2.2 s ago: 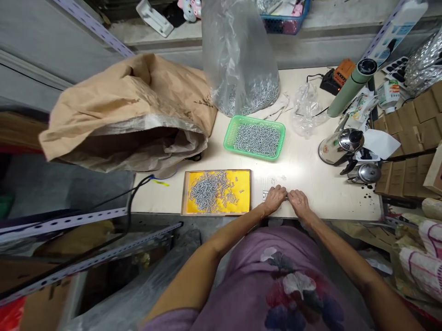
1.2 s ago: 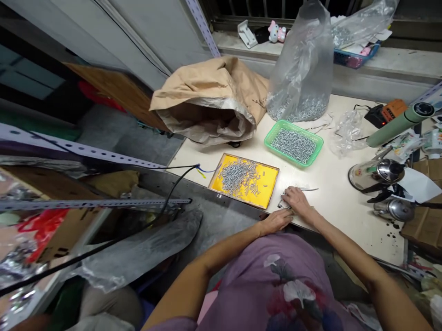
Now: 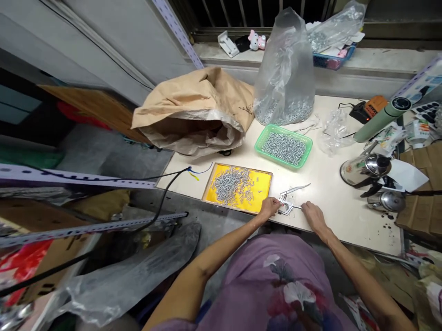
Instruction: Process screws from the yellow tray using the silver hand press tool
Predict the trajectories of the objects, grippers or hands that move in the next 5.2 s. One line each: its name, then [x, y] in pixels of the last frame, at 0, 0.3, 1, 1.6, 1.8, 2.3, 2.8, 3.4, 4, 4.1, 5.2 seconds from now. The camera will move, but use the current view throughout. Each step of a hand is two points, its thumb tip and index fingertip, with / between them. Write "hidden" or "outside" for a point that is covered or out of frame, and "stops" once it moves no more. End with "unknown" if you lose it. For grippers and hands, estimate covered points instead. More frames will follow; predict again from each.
silver hand press tool: [289, 200] [290, 201] [290, 201] [291, 200] [291, 201] [300, 203] [300, 205] [293, 201] [290, 200] stops
left hand: [279, 205]/[280, 206] [283, 208]/[284, 210] [283, 211]/[283, 213] [284, 209]/[283, 212] [283, 209]/[281, 211] [298, 204]/[301, 197] [298, 205]/[299, 207] [297, 214]/[302, 210] [278, 217]/[281, 216] [263, 209]/[266, 208] [253, 200]/[254, 201]
right hand: [305, 209]/[302, 210] [309, 208]/[305, 210] [302, 210]/[302, 199] [303, 207]/[301, 189] [303, 206]/[303, 195] [303, 205]/[302, 198] [307, 206]/[303, 209] [308, 202]/[307, 196] [281, 208]/[281, 210] [280, 207]/[280, 209] [290, 202]/[288, 196]

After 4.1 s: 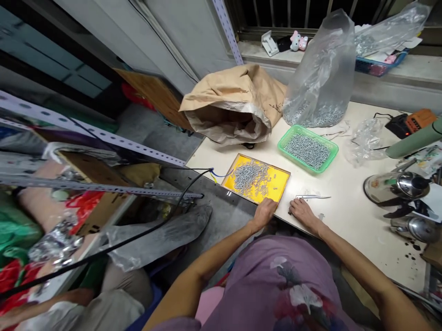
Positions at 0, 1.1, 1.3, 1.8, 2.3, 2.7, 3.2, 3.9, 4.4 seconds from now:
left hand: [275, 206]/[277, 207] [266, 196]/[267, 198] [269, 198]/[269, 198] [270, 199]/[271, 200] [279, 201]/[281, 201] [299, 206]/[297, 208] [297, 208]/[295, 211] [294, 211]/[293, 214] [293, 212]/[293, 214]
right hand: [291, 208]/[290, 211] [303, 206]/[301, 200] [306, 211]/[305, 206] [299, 208]/[296, 208] [302, 181]/[300, 175] [321, 207]/[317, 201] [323, 216]/[318, 212] [323, 199]/[317, 191] [322, 194]/[317, 196]

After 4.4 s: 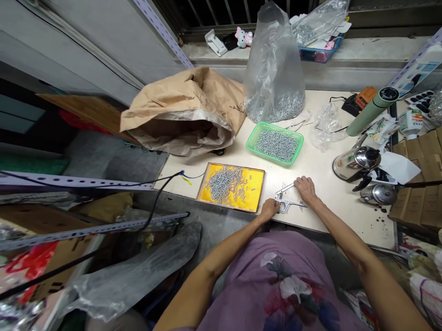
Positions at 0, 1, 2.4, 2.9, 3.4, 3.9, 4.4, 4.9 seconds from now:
silver hand press tool: [285, 197] [284, 199] [284, 203] [294, 205] [297, 204] [296, 204] [287, 200] [282, 200]
left hand: [276, 207]/[277, 209] [275, 211]/[277, 214] [274, 209]/[274, 211] [290, 209]/[295, 197] [291, 206]/[294, 208] [293, 205]/[296, 206] [293, 218]/[299, 214] [271, 213]/[273, 211]
right hand: [299, 183]/[294, 185] [289, 199]/[288, 183] [291, 207]/[291, 191] [295, 209]/[294, 195] [300, 205]/[297, 207] [298, 206]/[298, 206] [304, 192]/[303, 194] [275, 207]/[275, 209]

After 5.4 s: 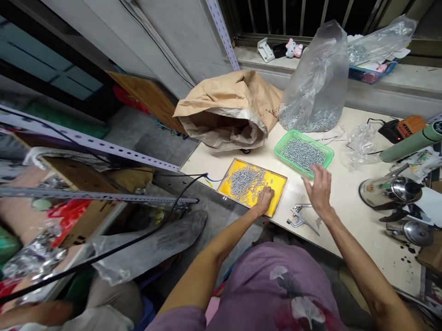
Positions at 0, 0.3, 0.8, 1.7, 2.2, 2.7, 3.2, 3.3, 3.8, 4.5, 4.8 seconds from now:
silver hand press tool: [300, 216] [300, 216] [300, 216] [302, 216] [302, 215] [301, 214] [301, 214] [301, 214] [302, 215] [312, 218] [313, 221]
left hand: [270, 195]/[272, 197] [276, 196]/[274, 196] [271, 198]/[267, 200] [294, 218]/[291, 220] [293, 220]/[291, 221] [289, 220]/[289, 222] [291, 222]/[288, 222] [290, 222]/[288, 222] [290, 223]/[288, 224] [304, 223]/[309, 213] [304, 219]/[306, 219]
right hand: [304, 180]/[304, 170] [280, 191]/[280, 189] [268, 193]/[268, 197] [311, 229]/[308, 226] [311, 225]/[309, 227] [313, 225]/[308, 224] [311, 225]/[308, 222] [309, 225]/[309, 214] [308, 223]/[308, 200] [310, 224]/[310, 212] [312, 222]/[309, 220]

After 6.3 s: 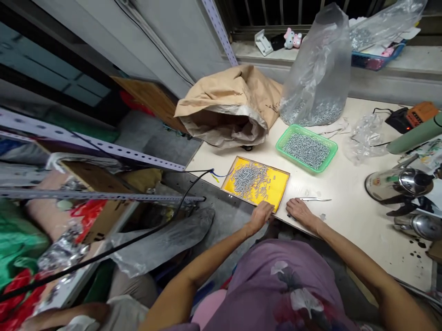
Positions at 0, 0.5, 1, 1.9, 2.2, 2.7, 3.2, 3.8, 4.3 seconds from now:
silver hand press tool: [301, 206] [301, 206] [304, 207] [306, 208] [305, 209] [305, 208] [305, 209] [305, 210] [314, 214]
left hand: [273, 209]/[274, 211] [265, 187]/[267, 189] [292, 210]/[291, 211] [295, 214]/[293, 215] [295, 215]/[293, 215] [295, 216]/[293, 216] [295, 217]/[292, 217] [298, 218]/[292, 218] [308, 219]/[316, 207]
right hand: [288, 209]/[287, 211] [307, 177]/[307, 164] [310, 216]/[310, 217] [314, 216]/[311, 217] [310, 218]/[311, 207] [311, 216]/[315, 195] [312, 216]/[316, 197] [313, 217]/[315, 200] [315, 220]/[316, 206]

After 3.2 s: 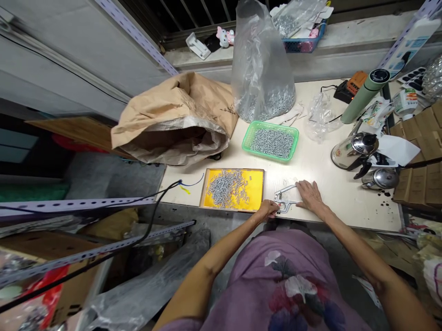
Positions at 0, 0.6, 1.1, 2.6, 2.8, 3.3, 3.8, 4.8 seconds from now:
silver hand press tool: [286, 197] [286, 198] [295, 199] [287, 190] [285, 190] [281, 193] [281, 192] [288, 193]
left hand: [280, 207]/[278, 209] [283, 207]/[279, 210] [293, 205]/[297, 192] [294, 206]/[300, 200] [295, 210]/[300, 203] [245, 196]/[248, 196] unknown
right hand: [296, 202]/[294, 182] [296, 202]/[294, 186] [299, 204]/[296, 191] [305, 179]/[303, 180] [288, 187]/[287, 188] [270, 182]/[270, 183] [286, 182]/[283, 179] [300, 198]/[298, 201]

